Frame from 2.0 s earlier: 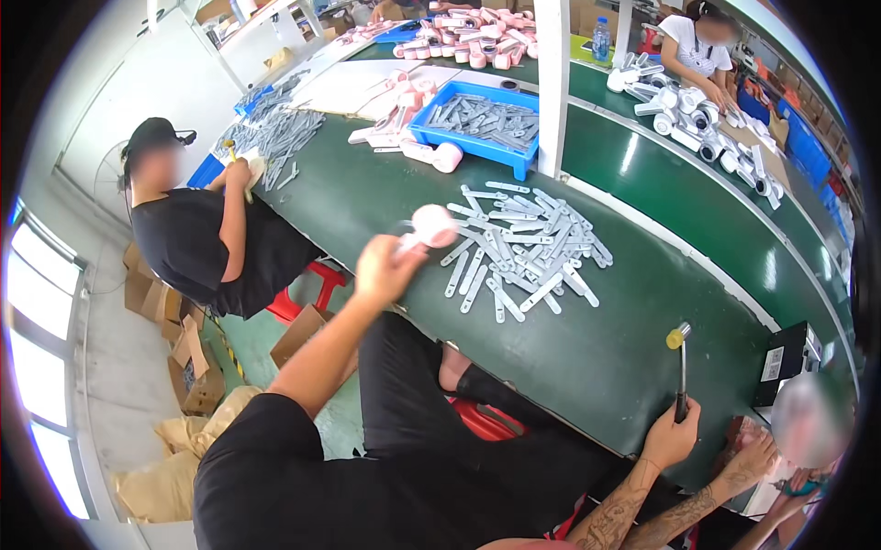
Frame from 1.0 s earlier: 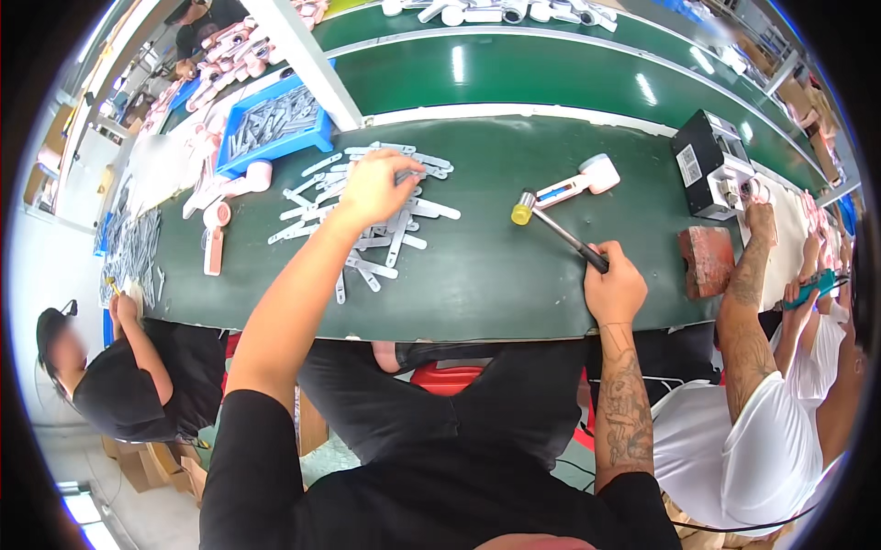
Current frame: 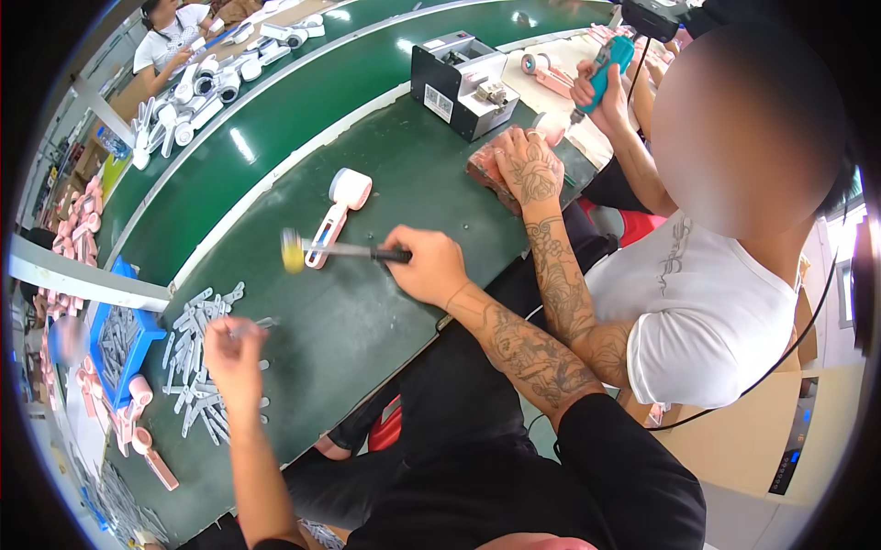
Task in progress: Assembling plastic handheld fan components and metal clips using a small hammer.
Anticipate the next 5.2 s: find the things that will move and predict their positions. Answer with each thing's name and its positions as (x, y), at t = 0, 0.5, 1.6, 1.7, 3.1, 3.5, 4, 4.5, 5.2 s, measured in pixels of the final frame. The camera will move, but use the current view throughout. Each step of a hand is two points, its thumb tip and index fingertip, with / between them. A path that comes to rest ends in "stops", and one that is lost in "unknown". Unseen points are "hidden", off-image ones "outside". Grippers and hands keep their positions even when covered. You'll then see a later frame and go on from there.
small hammer with yellow head: (344, 250) (322, 157) (317, 258) (316, 258) (384, 302) (370, 327) (376, 311) (345, 361) (395, 310)
pink handheld fan body: (339, 213) (340, 216) (328, 335) (327, 335) (316, 348) stops
grey handle cover strip: (253, 326) (312, 375) (315, 349) (315, 349) (311, 358) (320, 353) stops
left hand: (250, 328)/(237, 314) (314, 376)/(311, 365) (321, 349)/(311, 341) (321, 348)/(312, 341) (323, 356)/(310, 350) (328, 368)/(309, 360) (331, 365)/(305, 345) (321, 372)/(283, 340) (328, 367)/(305, 350)
right hand: (382, 249)/(392, 246) (351, 189)/(355, 164) (339, 321)/(352, 291) (338, 323)/(351, 292) (433, 342)/(411, 309) (420, 361)/(387, 337) (422, 349)/(401, 312) (401, 378)/(361, 357) (440, 352)/(418, 318)

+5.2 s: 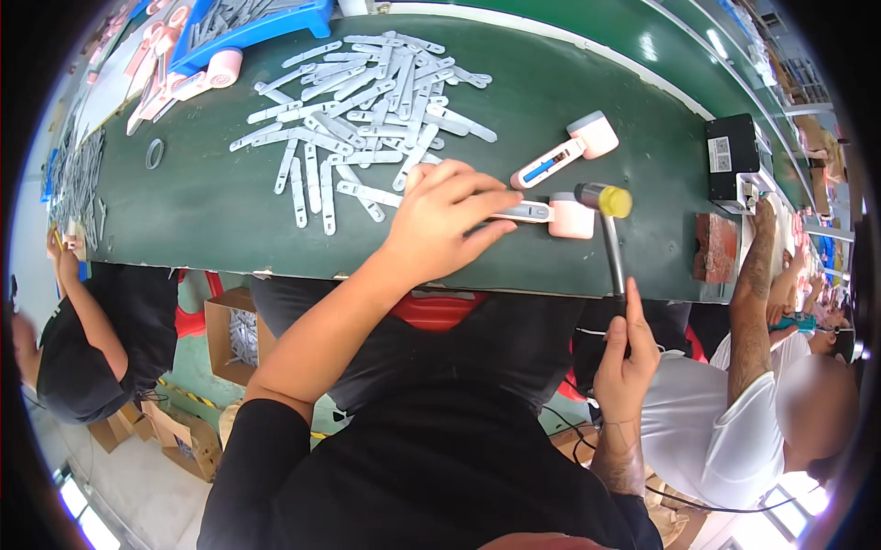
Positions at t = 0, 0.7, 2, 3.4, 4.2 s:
small hammer with yellow head: (613, 253) (643, 125) (595, 137) stops
pink handheld fan body: (541, 213) (474, 215) (181, 172) stops
pink handheld fan body: (567, 151) (567, 151) (563, 215) (575, 212) (568, 210)
grey handle cover strip: (518, 210) (434, 223) hidden hidden hidden
grey handle cover strip: hidden hidden (461, 121) (540, 219) (528, 216)
left hand: (502, 228)/(511, 197) (428, 236)/(427, 219) (476, 120)/(472, 115) (532, 224)/(550, 208) (536, 217)/(539, 202)
right hand: (612, 317)/(624, 278) (611, 175)/(631, 160) (568, 191)/(582, 197) (576, 189)/(592, 204) (571, 188)/(588, 203)

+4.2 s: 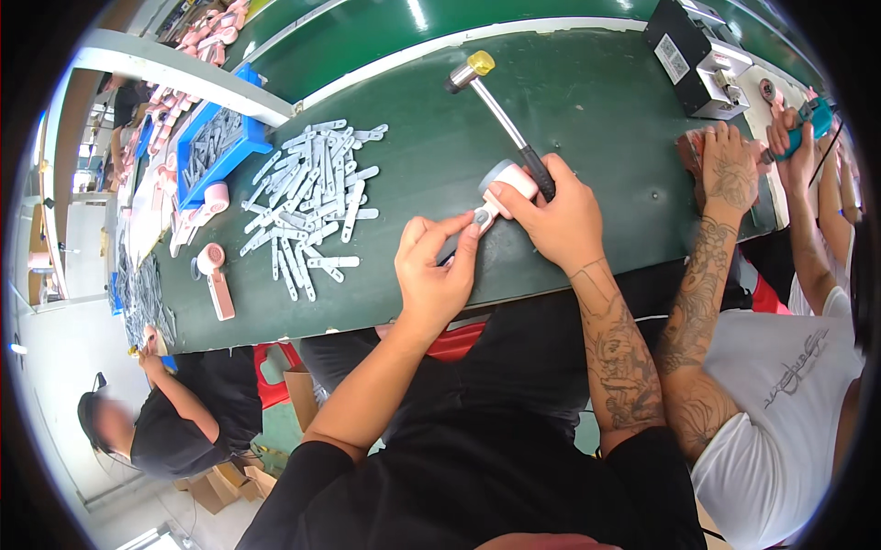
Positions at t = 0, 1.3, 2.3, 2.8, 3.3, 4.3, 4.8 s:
small hammer with yellow head: (504, 121) (517, 130) (548, 225) (539, 229) (523, 246) (522, 240) (621, 128)
grey handle cover strip: (464, 234) (465, 234) (470, 233) (458, 238) (462, 238) (464, 233) (481, 223)
left hand: (474, 230)/(468, 216) (476, 231)/(474, 218) (481, 230)/(474, 229) (472, 245)/(453, 232) (463, 256)/(444, 245) (463, 255)/(436, 222) (483, 234)/(472, 214)
right hand: (492, 189)/(532, 192) (497, 190)/(535, 199) (583, 290)/(571, 243) (583, 290)/(571, 242) (570, 310)/(553, 266) (560, 299)/(555, 246) (609, 179)/(615, 177)

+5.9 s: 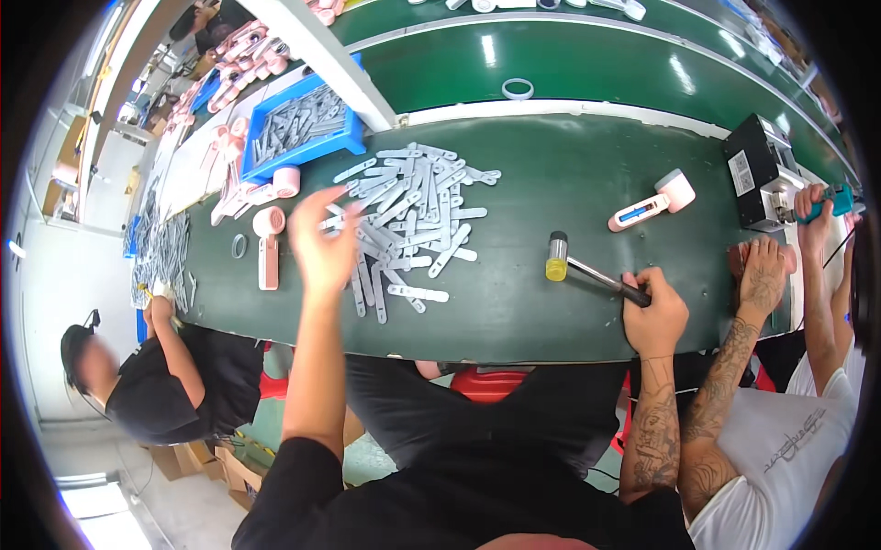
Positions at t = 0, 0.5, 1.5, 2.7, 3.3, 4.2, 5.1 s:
small hammer with yellow head: (595, 275) (583, 271) (596, 209) (584, 256) (562, 235) (589, 313) (564, 323)
pink handheld fan body: (654, 205) (654, 205) (568, 263) (572, 270) (546, 278) (549, 284) (543, 289)
grey handle cover strip: (479, 176) (475, 169) (499, 230) (228, 213) (522, 282) (532, 287) (514, 293)
left hand: (352, 212)/(339, 195) (479, 176)/(480, 168) (504, 223)/(504, 194) (239, 210)/(230, 202) (531, 286)/(531, 278) (537, 294)/(533, 286) (515, 308)/(502, 286)
right hand: (627, 275)/(642, 285) (620, 273)/(635, 284) (593, 256)/(625, 229) (600, 271)/(623, 227) (555, 277)/(588, 240) (616, 367)/(617, 331) (607, 369)/(606, 331)

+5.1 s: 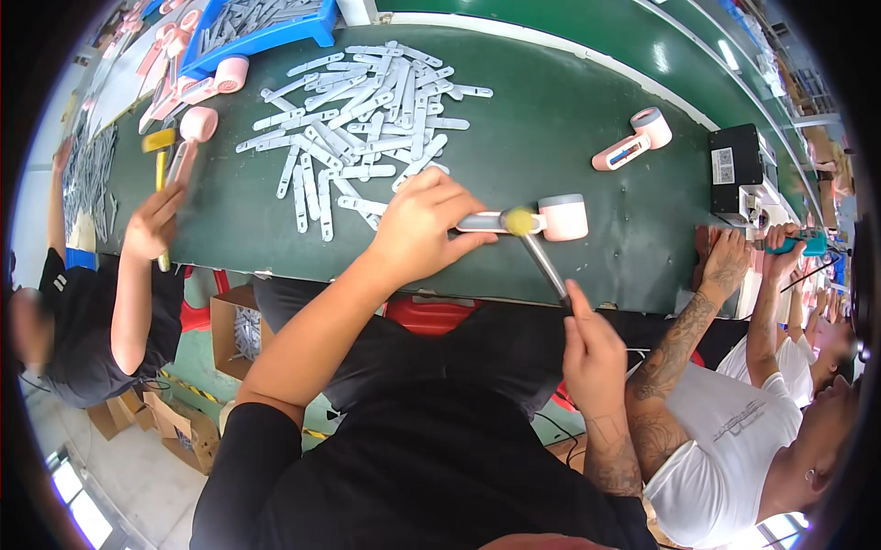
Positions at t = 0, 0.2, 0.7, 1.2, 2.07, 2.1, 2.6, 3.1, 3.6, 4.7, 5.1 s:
small hammer with yellow head: (542, 261) (574, 259) (530, 250) (501, 250) (579, 298) (572, 298) (686, 199) (702, 159) (669, 111) (600, 166) (569, 148)
pink handheld fan body: (526, 221) (528, 220) (529, 216) (526, 213) (373, 194) (333, 191) (207, 184) (238, 177) (197, 154) stops
pink handheld fan body: (633, 143) (633, 143) (633, 143) (633, 143) (633, 143) (633, 143) (633, 143) (633, 143) (619, 139) (604, 151) (604, 151)
pink handheld fan body: hidden hidden hidden hidden (639, 178) (639, 178) (639, 178) (639, 178) (622, 168) (547, 231) (514, 223)
grey handle cover strip: (489, 221) (499, 221) (504, 219) (501, 215) (343, 222) (305, 225) (202, 209) (235, 201) hidden hidden hidden
grey handle cover strip: hidden hidden hidden hidden hidden hidden hidden hidden hidden (528, 216) (491, 227)
left hand: (485, 238)/(475, 212) (489, 237)/(480, 213) (493, 239)/(488, 184) (484, 231)/(476, 163) (358, 229)/(340, 207) (324, 224)/(302, 207) (208, 206)/(194, 203) (241, 203)/(221, 185) (272, 179)/(266, 165) (524, 222)/(536, 213) (486, 233)/(497, 226)
right hand: (582, 317)/(589, 278) (581, 318)/(585, 277) (563, 309)/(562, 267) (544, 306)/(541, 263) (570, 299)/(581, 288) (571, 295)/(582, 284) (650, 238)/(655, 226) (681, 185)/(695, 180) (654, 143)/(658, 136) (567, 206)/(586, 212) (526, 197)/(550, 199)

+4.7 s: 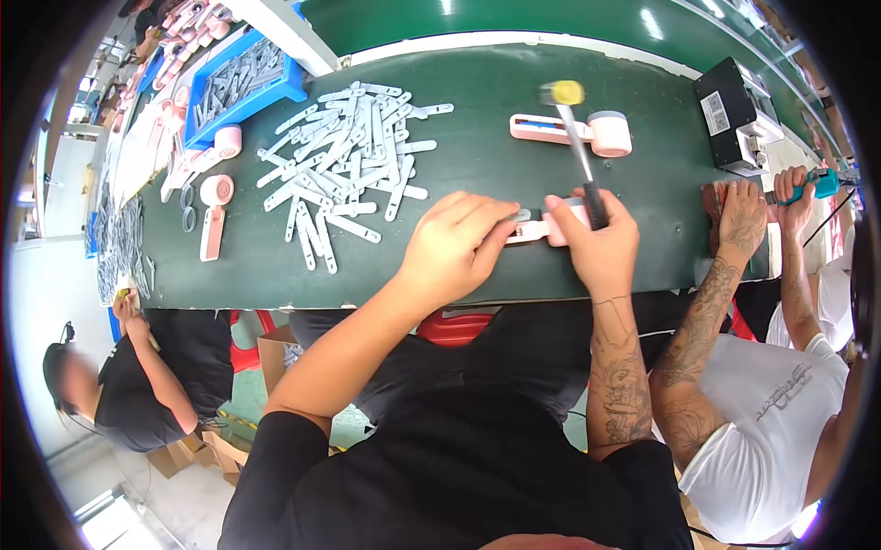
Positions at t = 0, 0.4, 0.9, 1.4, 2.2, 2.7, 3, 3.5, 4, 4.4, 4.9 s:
small hammer with yellow head: (578, 148) (539, 139) (540, 139) (541, 138) (531, 136) (528, 136) (553, 234) (543, 261) (509, 267) (480, 276) (466, 274)
pink handheld fan body: (541, 227) (503, 226) (505, 225) (506, 225) (501, 226) (497, 226) (503, 232) (507, 230) (501, 230) (506, 231) (498, 229)
grey handle cover strip: (507, 217) (476, 235) (479, 232) (478, 237) (472, 239) stops
left hand: (504, 224)/(512, 212) (473, 241)/(480, 233) (480, 237)/(483, 228) (484, 243)/(486, 229) (479, 246)/(481, 229) (478, 243)/(480, 230) (482, 244)/(479, 234) (487, 244)/(484, 235) (463, 262)/(448, 240) (462, 261)/(447, 216) (455, 259)/(429, 198)
right hand: (552, 198)/(578, 199) (505, 198)/(536, 194) (506, 197)/(537, 194) (507, 197)/(538, 193) (505, 197)/(534, 193) (514, 199)/(538, 191) (585, 288)/(583, 247) (583, 314)/(580, 277) (550, 318)/(539, 277) (531, 321)/(516, 280) (516, 318)/(502, 277)

